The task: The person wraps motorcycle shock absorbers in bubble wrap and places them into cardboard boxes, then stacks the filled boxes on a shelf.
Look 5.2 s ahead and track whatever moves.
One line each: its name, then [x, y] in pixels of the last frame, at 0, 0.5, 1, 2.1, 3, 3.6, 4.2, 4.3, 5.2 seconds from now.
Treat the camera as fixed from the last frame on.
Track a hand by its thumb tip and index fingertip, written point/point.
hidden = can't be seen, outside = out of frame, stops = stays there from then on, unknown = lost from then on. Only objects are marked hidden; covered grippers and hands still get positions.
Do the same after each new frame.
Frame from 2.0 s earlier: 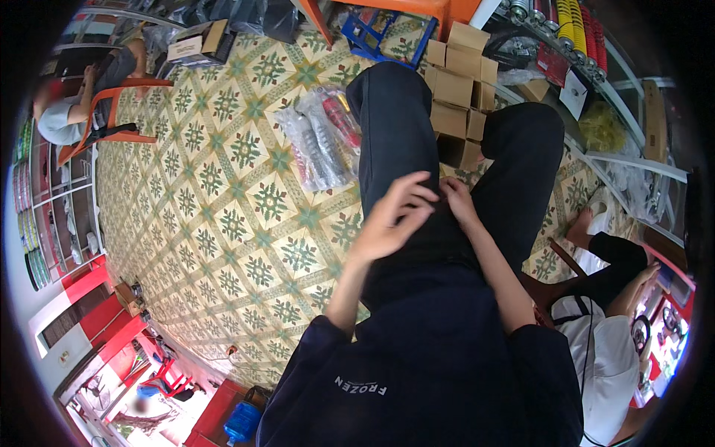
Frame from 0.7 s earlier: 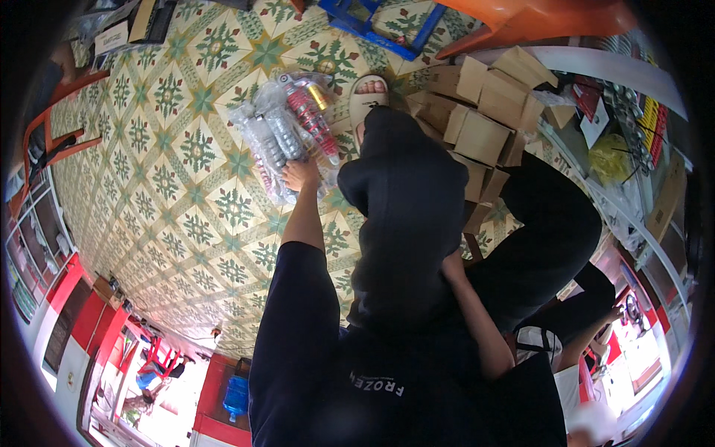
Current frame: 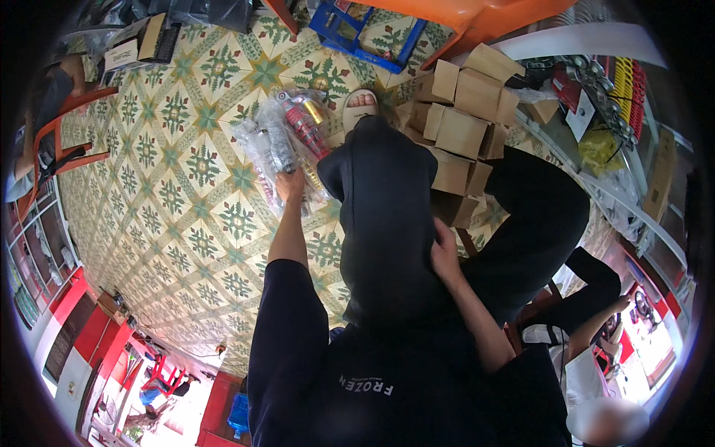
bubble-wrapped silver shock absorber: [279, 148] [268, 178] [452, 297] [498, 214] [482, 226] hidden hidden hidden hidden
long Yamaha cardboard box: [452, 208] [452, 208] [452, 208] [446, 216] [428, 196] [432, 197] [431, 193] [431, 193] [438, 189]
left hand: [300, 166]/[282, 175] [262, 192]/[266, 184] [403, 308]/[421, 248] [431, 177]/[424, 159] [409, 184]/[409, 157] [414, 191]/[419, 161] [417, 188]/[415, 162] [418, 188]/[416, 164] [423, 193]/[420, 167]
right hand: [422, 228]/[420, 224] [439, 200]/[433, 199] [514, 282]/[511, 202] [496, 188]/[504, 168] [467, 210]/[468, 200] [446, 195]/[444, 188] [444, 195]/[441, 189] [443, 191]/[440, 184] [444, 180]/[446, 158]

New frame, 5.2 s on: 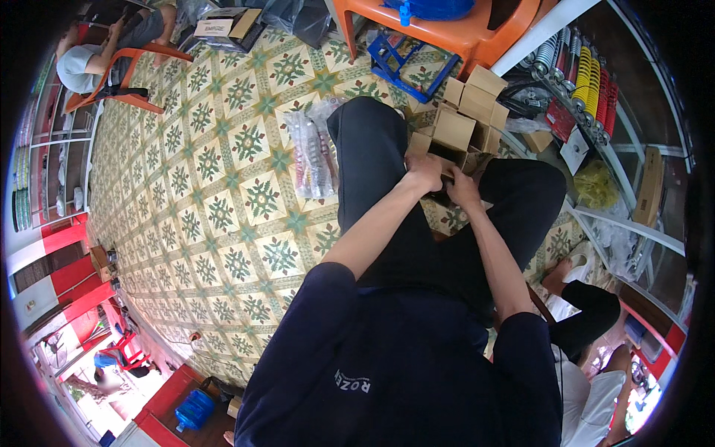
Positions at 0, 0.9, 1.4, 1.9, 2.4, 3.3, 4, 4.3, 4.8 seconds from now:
bubble-wrapped silver shock absorber: [311, 152] [305, 157] [299, 156] [301, 158] [305, 150] [302, 126] [415, 215] [405, 204] [418, 195]
long Yamaha cardboard box: [442, 186] [431, 192] [426, 192] [430, 195] [427, 188] [424, 185] [428, 188] [423, 184] [442, 182]
left hand: [430, 184]/[430, 165] [316, 201]/[314, 200] [317, 192]/[312, 193] [319, 188]/[308, 195] [302, 162]/[307, 170] [297, 151]/[308, 145] [405, 247]/[409, 215] [397, 237]/[400, 204] [396, 244]/[401, 202]
right hand: [448, 183]/[451, 166] [447, 192]/[446, 175] [443, 194]/[442, 176] [447, 198]/[446, 180] [444, 194]/[442, 175] [442, 187]/[440, 172] [435, 188]/[436, 169] [433, 188]/[436, 168] [460, 183]/[464, 166]

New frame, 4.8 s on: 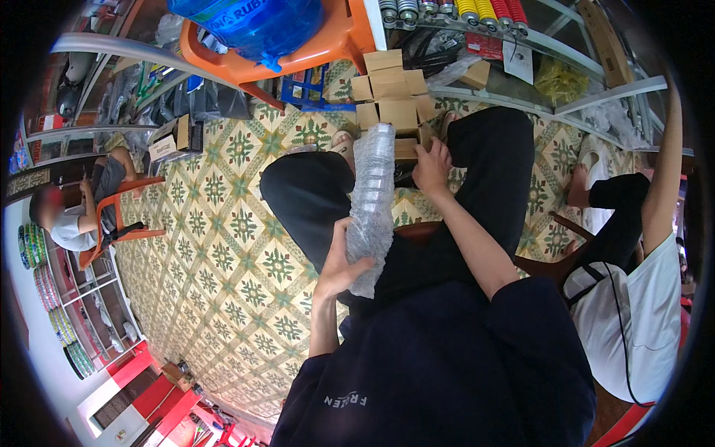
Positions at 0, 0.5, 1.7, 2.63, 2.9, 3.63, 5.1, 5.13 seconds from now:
bubble-wrapped silver shock absorber: [372, 207] [386, 180] [415, 178] [468, 147] [463, 149] [462, 149] [411, 172] [409, 173]
long Yamaha cardboard box: [407, 173] [410, 170] [390, 175] [384, 179] [388, 179] [398, 184] [408, 190] [408, 191]
left hand: [372, 260]/[359, 222] [388, 229]/[376, 191] [389, 179]/[371, 164] [381, 183]/[375, 171] [390, 184]/[378, 170] [389, 187]/[386, 178] [393, 184]/[391, 177] [394, 183]/[392, 176]
right hand: [424, 165]/[418, 147] [403, 172]/[394, 164] [416, 170]/[410, 172] [461, 155]/[458, 137] [455, 157]/[455, 136] [457, 158]/[450, 140] [404, 188]/[408, 165] [405, 188]/[408, 166]

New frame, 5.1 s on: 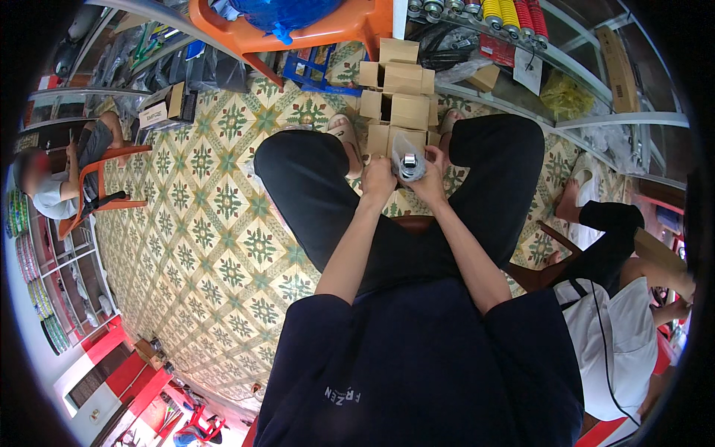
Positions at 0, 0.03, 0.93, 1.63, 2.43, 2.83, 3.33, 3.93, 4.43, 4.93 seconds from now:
right hand: [400, 179]/[407, 156] [401, 179]/[407, 157] [400, 182]/[405, 162] [407, 177]/[413, 163] [403, 174]/[410, 166] [406, 169]/[414, 164] [405, 168]/[414, 163] [399, 178]/[407, 169] [399, 179]/[405, 169] [411, 184]/[412, 173]

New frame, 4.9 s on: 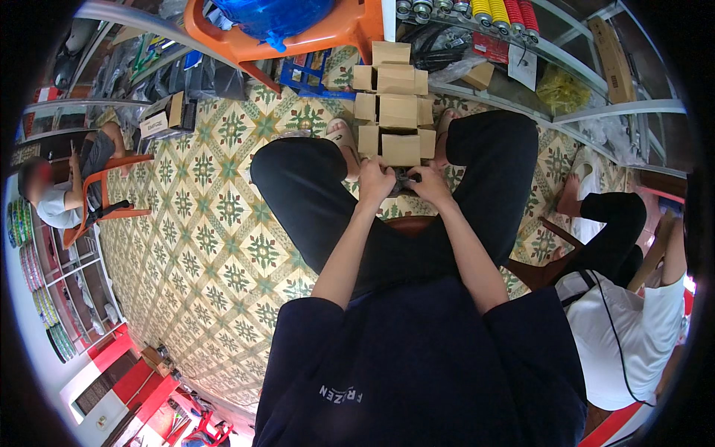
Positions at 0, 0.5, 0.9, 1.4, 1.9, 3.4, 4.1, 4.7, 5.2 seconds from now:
long Yamaha cardboard box: [403, 186] [407, 180] [404, 177] [405, 179] [403, 184] [410, 172] [419, 179] [437, 205] [443, 206]
left hand: [390, 170]/[385, 165] [383, 173]/[383, 159] [381, 166]/[392, 161] [391, 174]/[388, 165] [393, 188]/[383, 163] [405, 181]/[392, 178] [409, 186]/[403, 189] [385, 175]/[392, 181] [381, 184]/[387, 189]
right hand: [410, 185]/[411, 174] [422, 174]/[426, 156] [425, 167]/[425, 164] [414, 182]/[421, 178] [414, 189]/[428, 162] [407, 179]/[427, 155] [416, 184]/[452, 161] [429, 196]/[462, 176] [433, 201]/[465, 181]

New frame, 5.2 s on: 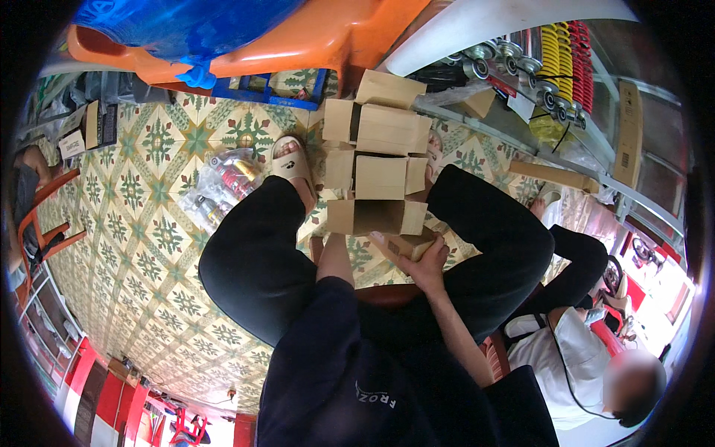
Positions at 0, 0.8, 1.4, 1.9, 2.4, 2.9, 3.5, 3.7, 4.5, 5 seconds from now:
long Yamaha cardboard box: [407, 242] [397, 314] [484, 359] [504, 349] [554, 306] [592, 220] [625, 169] [614, 153] [617, 122] [617, 122]
left hand: [335, 201]/[341, 204] [367, 219]/[362, 225] [403, 253]/[368, 258] [443, 336]/[441, 282] [550, 280]/[560, 223] [609, 169]/[585, 121] [584, 197]/[581, 161] [530, 192]/[531, 172] [382, 227]/[381, 209] [241, 242]/[244, 237]
right hand: [401, 256]/[437, 233] [413, 337]/[443, 318] [528, 322]/[534, 293] [537, 307]/[537, 271] [529, 289]/[525, 267] [555, 252]/[553, 230] [586, 182]/[583, 181] [567, 161]/[592, 183] [523, 187]/[529, 167] [383, 263]/[380, 251]

